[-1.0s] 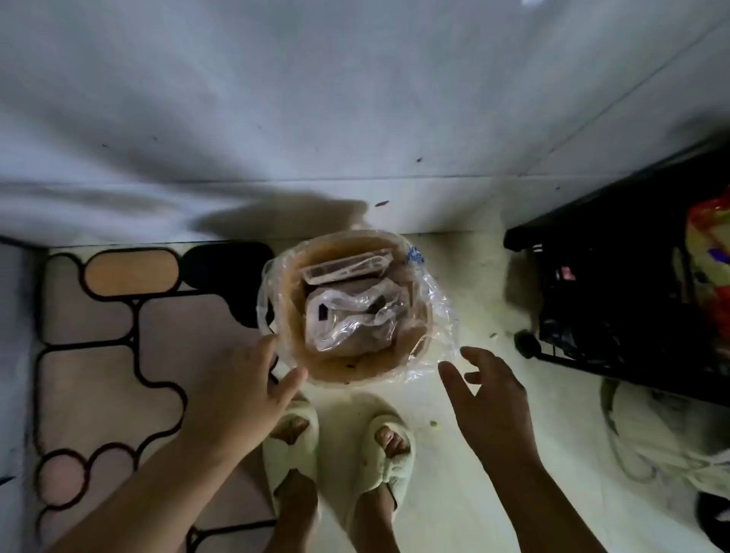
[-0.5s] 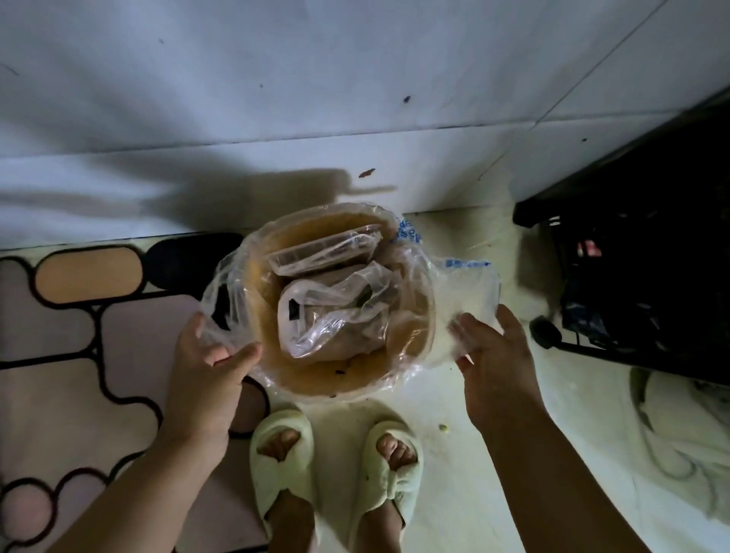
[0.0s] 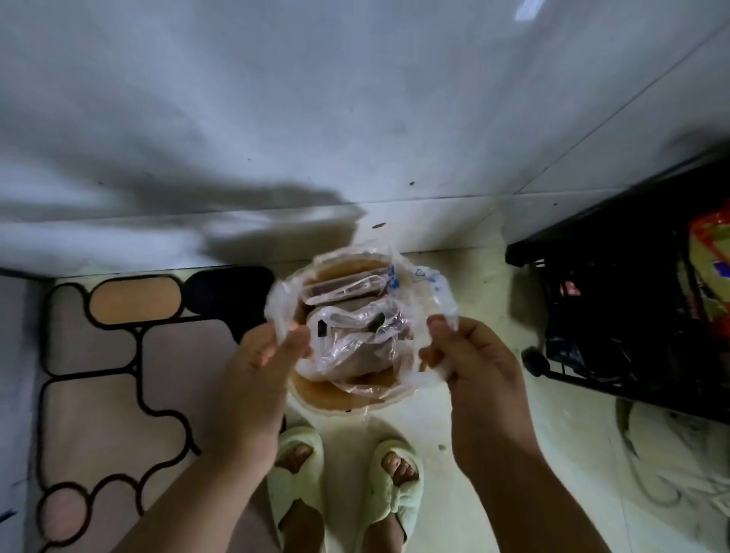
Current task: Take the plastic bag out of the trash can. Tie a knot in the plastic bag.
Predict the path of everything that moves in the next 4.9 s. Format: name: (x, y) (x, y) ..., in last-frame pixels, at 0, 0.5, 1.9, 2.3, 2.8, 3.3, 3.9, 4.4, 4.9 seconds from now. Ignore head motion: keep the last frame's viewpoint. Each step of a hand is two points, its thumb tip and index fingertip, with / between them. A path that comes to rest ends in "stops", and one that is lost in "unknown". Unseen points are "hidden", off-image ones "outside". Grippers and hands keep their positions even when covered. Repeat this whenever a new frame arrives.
translucent white plastic bag: (359, 327) (347, 306) (345, 323) (348, 333) (351, 339) (350, 335) (332, 324) (347, 380) hidden
left hand: (311, 320)/(319, 346) (361, 367)/(389, 327) (317, 287)/(386, 328) (337, 337)/(342, 363) (274, 343)/(284, 341) (296, 341)/(310, 348) (266, 318)/(370, 326) (319, 380)/(342, 339) unknown
right hand: (431, 322)/(424, 334) (359, 361)/(334, 349) (379, 305)/(341, 345) (429, 311)/(388, 321) (451, 329)/(425, 310) (403, 337)/(399, 314) (338, 342)/(348, 306) (400, 375)/(375, 300) unknown

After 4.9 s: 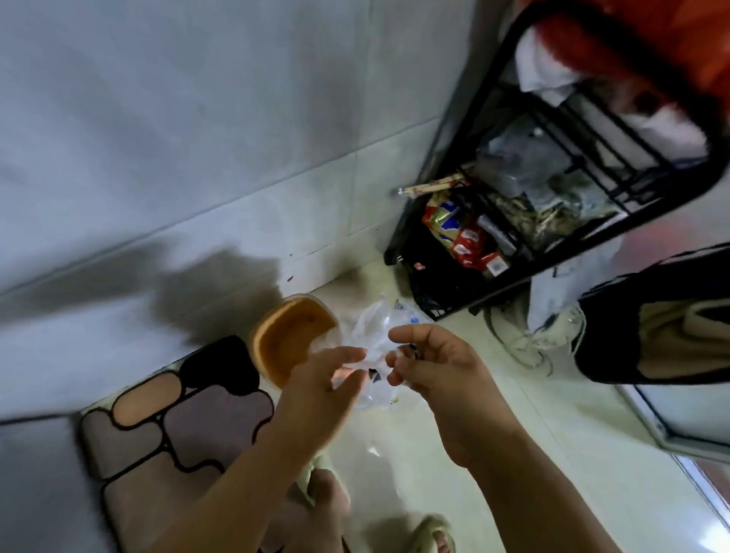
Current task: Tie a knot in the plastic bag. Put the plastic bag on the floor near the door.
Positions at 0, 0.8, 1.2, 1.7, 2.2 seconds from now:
translucent white plastic bag: (374, 351) outside outside outside outside
left hand: (363, 365)/(371, 348) outside outside outside outside
right hand: (392, 365)/(382, 340) outside outside outside outside

